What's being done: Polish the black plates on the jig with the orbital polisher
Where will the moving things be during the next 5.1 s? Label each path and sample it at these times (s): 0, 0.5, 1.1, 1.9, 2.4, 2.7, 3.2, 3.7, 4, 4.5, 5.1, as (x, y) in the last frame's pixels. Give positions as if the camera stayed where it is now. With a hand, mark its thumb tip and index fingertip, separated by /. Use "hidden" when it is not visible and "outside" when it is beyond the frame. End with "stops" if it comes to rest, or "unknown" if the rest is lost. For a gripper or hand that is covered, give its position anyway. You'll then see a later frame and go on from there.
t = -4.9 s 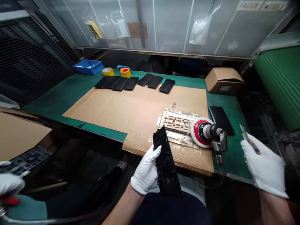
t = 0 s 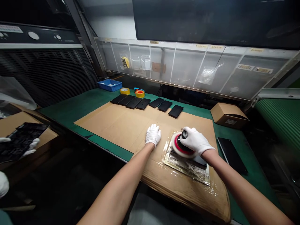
red and white orbital polisher: (184, 143) (177, 147) (179, 146) (189, 150) (189, 150) (189, 149) (190, 148) (195, 147) (193, 146) (191, 151) (190, 148)
left hand: (160, 130)/(160, 129) (157, 136)/(157, 131) (156, 135)/(156, 131) (156, 136)/(156, 132) (156, 140)/(156, 137) (157, 140)/(155, 137) (156, 135)/(156, 131) stops
right hand: (182, 138)/(183, 134) (177, 140)/(179, 138) (178, 139)/(180, 137) (187, 144)/(189, 143) unknown

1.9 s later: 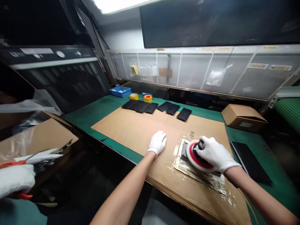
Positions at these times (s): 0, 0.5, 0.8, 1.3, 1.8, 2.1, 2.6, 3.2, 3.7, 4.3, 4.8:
red and white orbital polisher: (200, 154) (201, 154) (201, 153) (201, 152) (207, 151) (205, 149) (203, 155) (201, 152) (201, 156) (205, 153) (204, 154)

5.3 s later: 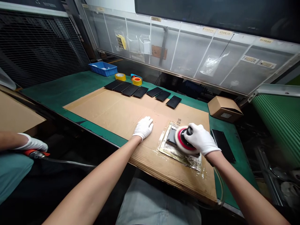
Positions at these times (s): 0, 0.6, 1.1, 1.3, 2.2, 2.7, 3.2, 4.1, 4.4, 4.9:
red and white orbital polisher: (187, 139) (181, 131) (194, 137) (187, 130) (190, 133) (193, 136) (195, 139) (193, 139) (189, 135) (184, 131)
right hand: (186, 132)/(189, 130) (182, 125)/(183, 122) (194, 131)/(196, 129) (186, 126)/(188, 121) (190, 129)/(190, 125) (193, 132)/(194, 129) (195, 135)/(196, 132) (192, 135)/(193, 132) (188, 132)/(190, 128) (183, 127)/(183, 122)

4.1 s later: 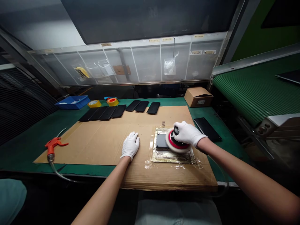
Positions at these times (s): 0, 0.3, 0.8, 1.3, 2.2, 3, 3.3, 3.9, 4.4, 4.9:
red and white orbital polisher: (178, 138) (174, 136) (169, 134) (163, 141) (179, 143) (183, 136) (182, 132) (177, 132) (167, 137) (166, 136)
right hand: (175, 135)/(176, 131) (172, 133)/(172, 129) (166, 131)/(165, 125) (160, 137)/(160, 133) (178, 141)/(177, 136) (181, 132)/(181, 128) (180, 128)/(180, 124) (176, 129)/(175, 125) (165, 133)/(164, 129) (163, 133)/(163, 128)

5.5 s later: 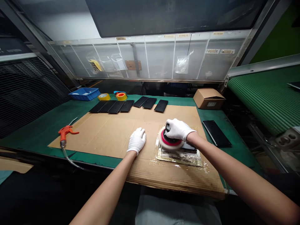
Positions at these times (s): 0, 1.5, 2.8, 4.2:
red and white orbital polisher: (171, 137) (175, 143) (180, 142) (176, 144)
right hand: (168, 132)/(168, 128) (175, 141)/(174, 136) (178, 138)/(179, 134) (176, 140)/(175, 135)

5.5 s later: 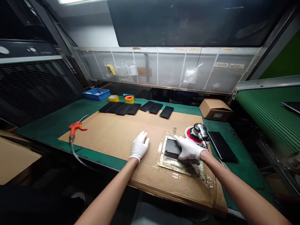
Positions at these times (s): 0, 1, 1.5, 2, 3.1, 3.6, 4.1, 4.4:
black rectangular plate: (180, 149) (171, 184) (139, 152) (120, 133) stops
metal utility knife: (224, 165) (224, 165) (224, 165) (224, 165) (239, 188) (197, 220) outside outside
black rectangular plate: (292, 108) outside outside (186, 191) (173, 223) outside outside outside
left hand: (148, 140)/(147, 134) (163, 173)/(173, 174) unknown
right hand: (180, 158)/(174, 136) (185, 168)/(183, 156) (288, 109)/outside (209, 204)/(185, 158) (233, 195)/(232, 183) outside/(189, 208) outside/(188, 222) outside

